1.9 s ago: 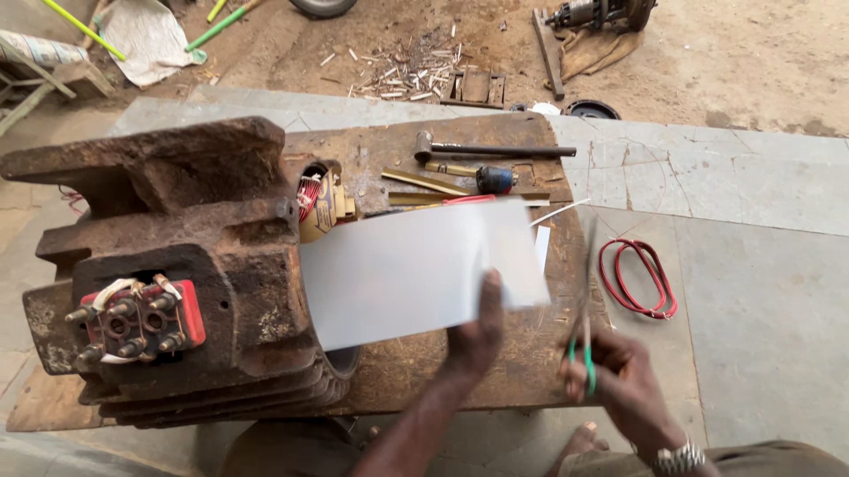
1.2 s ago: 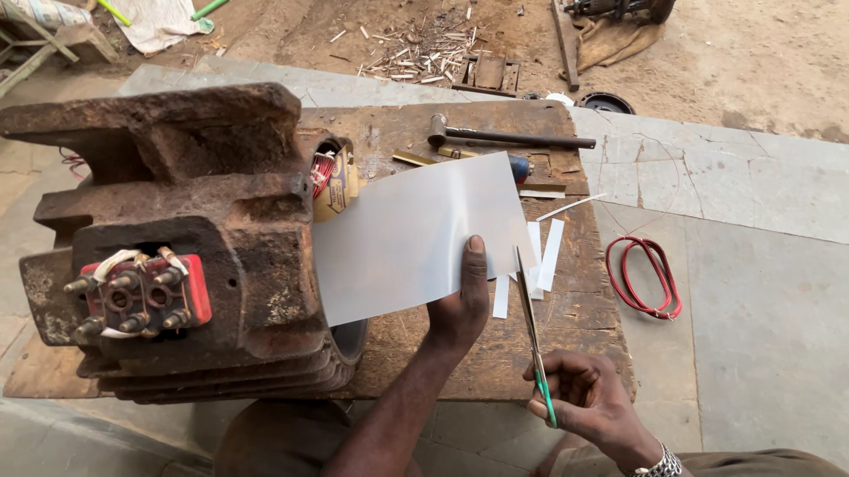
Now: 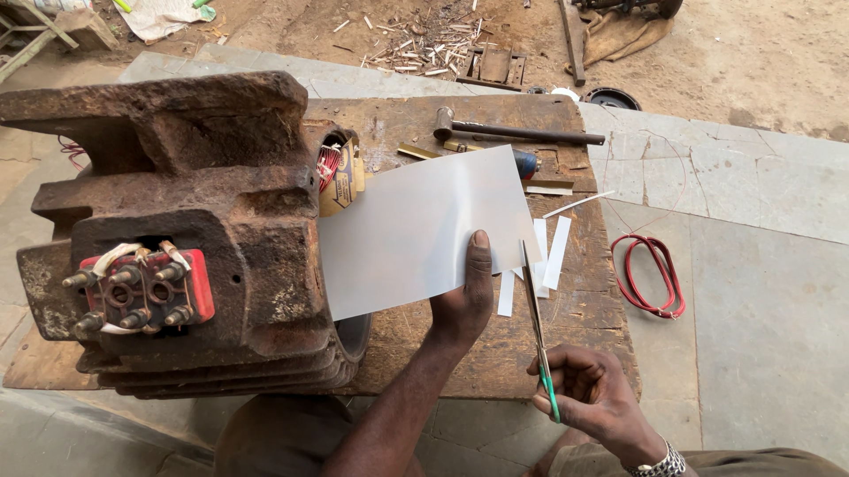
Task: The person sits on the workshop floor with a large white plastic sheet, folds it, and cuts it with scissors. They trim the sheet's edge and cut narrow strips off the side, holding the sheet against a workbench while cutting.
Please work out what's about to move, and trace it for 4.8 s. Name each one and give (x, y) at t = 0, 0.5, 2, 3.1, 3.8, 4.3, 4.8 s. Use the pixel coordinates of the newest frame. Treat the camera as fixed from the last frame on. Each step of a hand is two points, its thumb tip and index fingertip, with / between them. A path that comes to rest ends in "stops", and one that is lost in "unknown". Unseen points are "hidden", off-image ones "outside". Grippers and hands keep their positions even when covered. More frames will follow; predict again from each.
large white plastic sheet: (426, 232) (431, 234) (438, 266) (434, 269) (419, 233) (429, 232) (432, 233)
green-handled scissors: (540, 342) (544, 339) (556, 312) (558, 281) (523, 341) (532, 340) (537, 337)
left hand: (482, 241)/(480, 232) (488, 244)/(491, 240) (520, 279)/(525, 284) (495, 293)/(497, 290) (465, 236)/(460, 220) (476, 239)/(479, 230) (488, 242)/(494, 249)
right hand: (537, 401)/(534, 374) (540, 397)/(537, 370) (550, 359)/(549, 340) (540, 325)/(539, 313) (524, 400)/(520, 374) (529, 400)/(525, 373) (533, 390)/(531, 366)

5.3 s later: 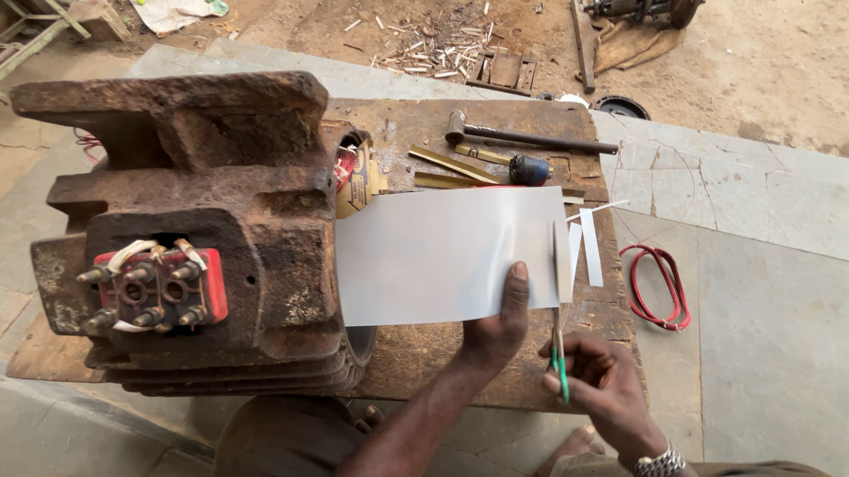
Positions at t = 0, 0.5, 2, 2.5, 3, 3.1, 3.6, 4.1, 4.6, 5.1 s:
large white plastic sheet: (448, 256) (448, 274) (445, 271) (449, 294) (424, 242) (428, 238) (434, 236) stops
green-handled scissors: (558, 325) (568, 317) (572, 323) (574, 289) (553, 352) (546, 357) (541, 353) stops
left hand: (518, 266)/(524, 272) (535, 289)/(539, 299) (507, 292)/(513, 302) (507, 322)/(508, 307) (467, 250)/(464, 234) (479, 247)/(472, 230) (487, 250)/(492, 246) (490, 250)/(490, 240) (491, 251)/(487, 236) (493, 250)/(495, 241)
right hand: (547, 382)/(546, 359) (557, 365)/(554, 340) (568, 368)/(551, 347) (576, 331)/(560, 319) (550, 406)/(541, 383) (543, 414)/(538, 390) (538, 413)/(535, 386) stops

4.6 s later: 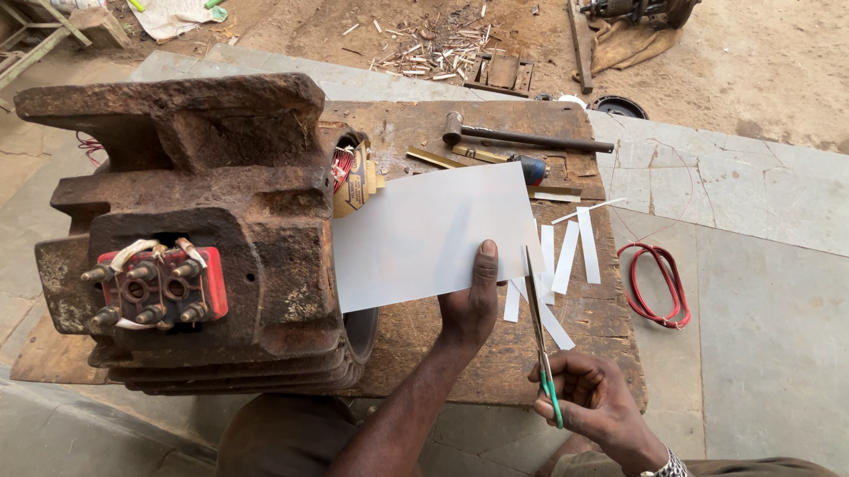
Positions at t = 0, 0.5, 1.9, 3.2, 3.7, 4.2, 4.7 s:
large white plastic sheet: (434, 236) (435, 237) (435, 265) (415, 233) (426, 233) (428, 233) (433, 244)
green-handled scissors: (541, 348) (542, 347) (554, 309) (553, 342) (547, 349) (548, 347) (551, 337)
left hand: (489, 249)/(485, 236) (491, 248)/(493, 240) (523, 283)/(533, 297) (482, 247)/(483, 240) (499, 250)/(502, 251) (500, 251)/(506, 251) (511, 260)/(518, 261)
right hand: (539, 406)/(537, 381) (538, 404)/(537, 378) (547, 358)/(547, 338) (548, 398)/(540, 375) (546, 413)/(541, 387) (546, 412)/(543, 387) (548, 399)/(547, 376)

